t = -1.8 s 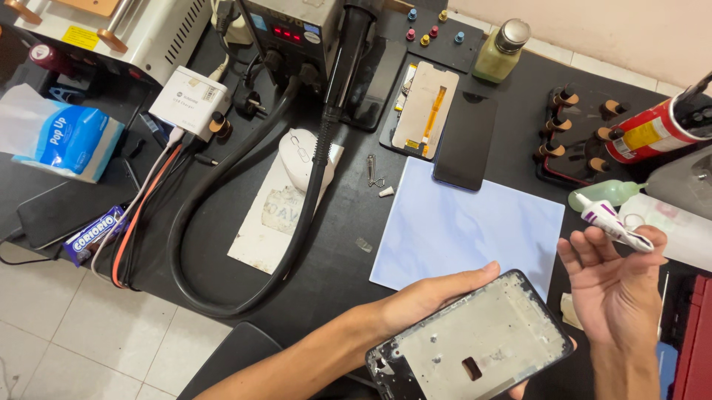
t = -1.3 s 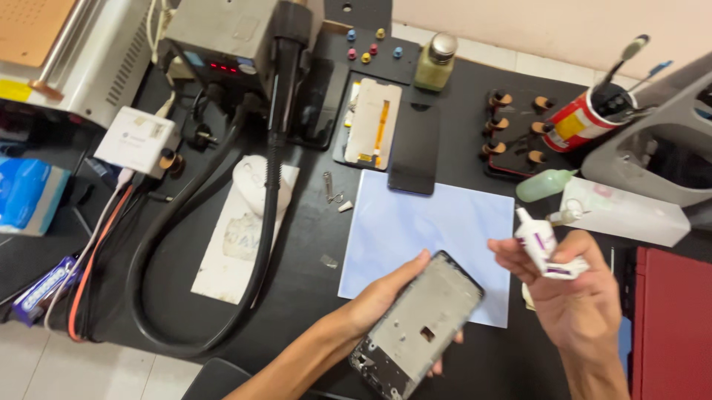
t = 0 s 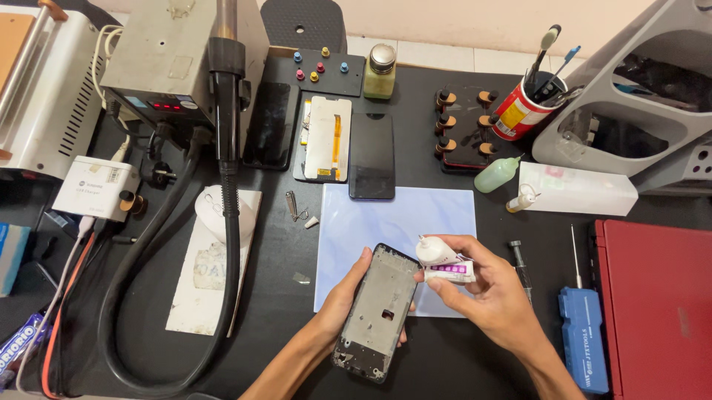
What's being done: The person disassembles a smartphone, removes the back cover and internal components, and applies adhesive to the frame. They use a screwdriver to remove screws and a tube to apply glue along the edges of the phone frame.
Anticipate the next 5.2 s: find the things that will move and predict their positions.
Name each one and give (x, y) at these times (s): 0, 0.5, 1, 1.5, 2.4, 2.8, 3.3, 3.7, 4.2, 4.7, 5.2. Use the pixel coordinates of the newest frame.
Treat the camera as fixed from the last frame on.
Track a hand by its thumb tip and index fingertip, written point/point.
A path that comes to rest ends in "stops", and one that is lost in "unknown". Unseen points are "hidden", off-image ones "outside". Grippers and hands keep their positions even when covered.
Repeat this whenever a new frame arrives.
smartphone frame: (377, 312) (408, 322) (419, 334) stops
white and purple glue tube: (442, 258) (426, 264) (414, 301) (409, 307) (410, 305) (409, 305) (410, 306) stops
left hand: (364, 250)/(412, 279) (365, 268)/(416, 267) (371, 310)/(421, 287) (374, 313)/(424, 285) (375, 316)/(416, 296) (374, 316)/(417, 294) (372, 316)/(422, 290) stops
right hand: (434, 285)/(428, 242) (426, 287)/(419, 249) (411, 312)/(417, 277) (406, 318)/(412, 283) (405, 315)/(415, 282) (405, 314)/(415, 281) (405, 315)/(413, 285) (406, 316)/(415, 287) (407, 317)/(416, 287) stops

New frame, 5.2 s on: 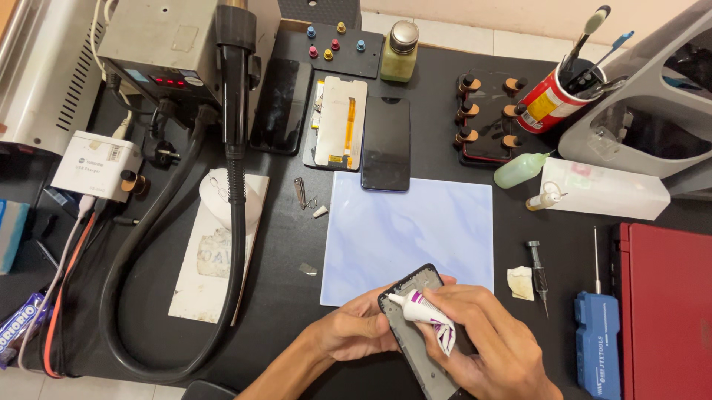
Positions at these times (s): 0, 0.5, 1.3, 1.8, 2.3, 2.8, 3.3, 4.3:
right hand: (418, 320)/(433, 292) (419, 319)/(434, 290) (422, 316)/(437, 287) (421, 318)/(437, 289) (423, 317)/(438, 288) (424, 315)/(438, 287) (426, 313)/(441, 286) (430, 313)/(446, 286)

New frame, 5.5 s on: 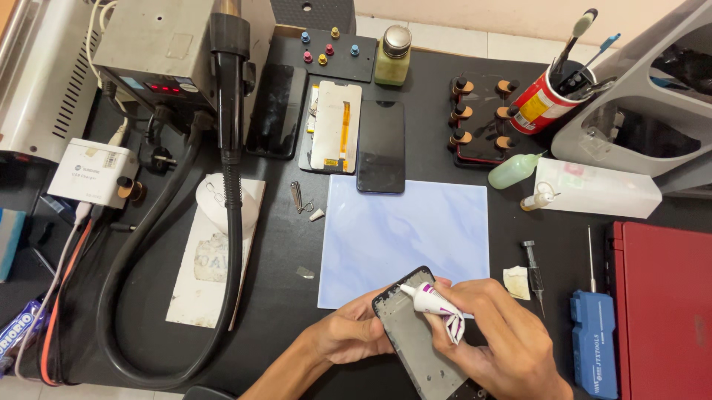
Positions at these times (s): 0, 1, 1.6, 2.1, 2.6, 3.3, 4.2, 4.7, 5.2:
smartphone frame: (428, 339) (429, 339) (428, 338) (429, 338) (428, 339) (429, 338) (426, 300) (428, 265) (414, 298)
white and purple glue tube: (434, 302) (435, 303) (438, 299) (439, 299) (437, 300) (440, 297) (486, 258) (481, 246) (447, 275)
left hand: (376, 318)/(430, 287) (376, 318)/(429, 288) (380, 318)/(424, 289) (378, 318)/(422, 289) (379, 318)/(424, 289) (378, 318)/(422, 289) (383, 300)/(415, 248) (393, 305)/(395, 222) (383, 247)/(434, 259)
right hand: (431, 310)/(446, 279) (432, 312)/(446, 281) (434, 311)/(448, 280) (435, 308)/(450, 279) (434, 309)/(449, 279) (436, 308)/(450, 281) (478, 273)/(482, 253) (490, 249)/(467, 239) (437, 295)/(440, 267)

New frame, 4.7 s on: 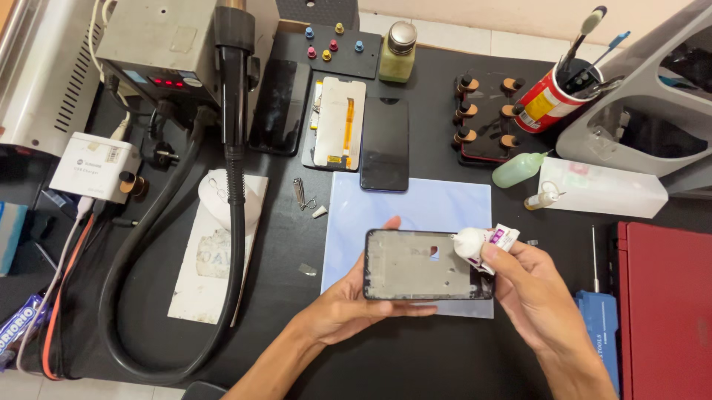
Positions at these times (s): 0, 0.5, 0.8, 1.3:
smartphone frame: (428, 264) (414, 297) (417, 302) (419, 305)
white and purple glue tube: (482, 246) (448, 275) (397, 292) (389, 294)
left hand: (394, 305)/(396, 221) (384, 246)/(435, 259) (389, 248)/(439, 269) (392, 254)/(443, 270)
right hand: (491, 249)/(467, 239) (438, 295)/(441, 266) (395, 306)/(401, 276) (386, 309)/(397, 281)

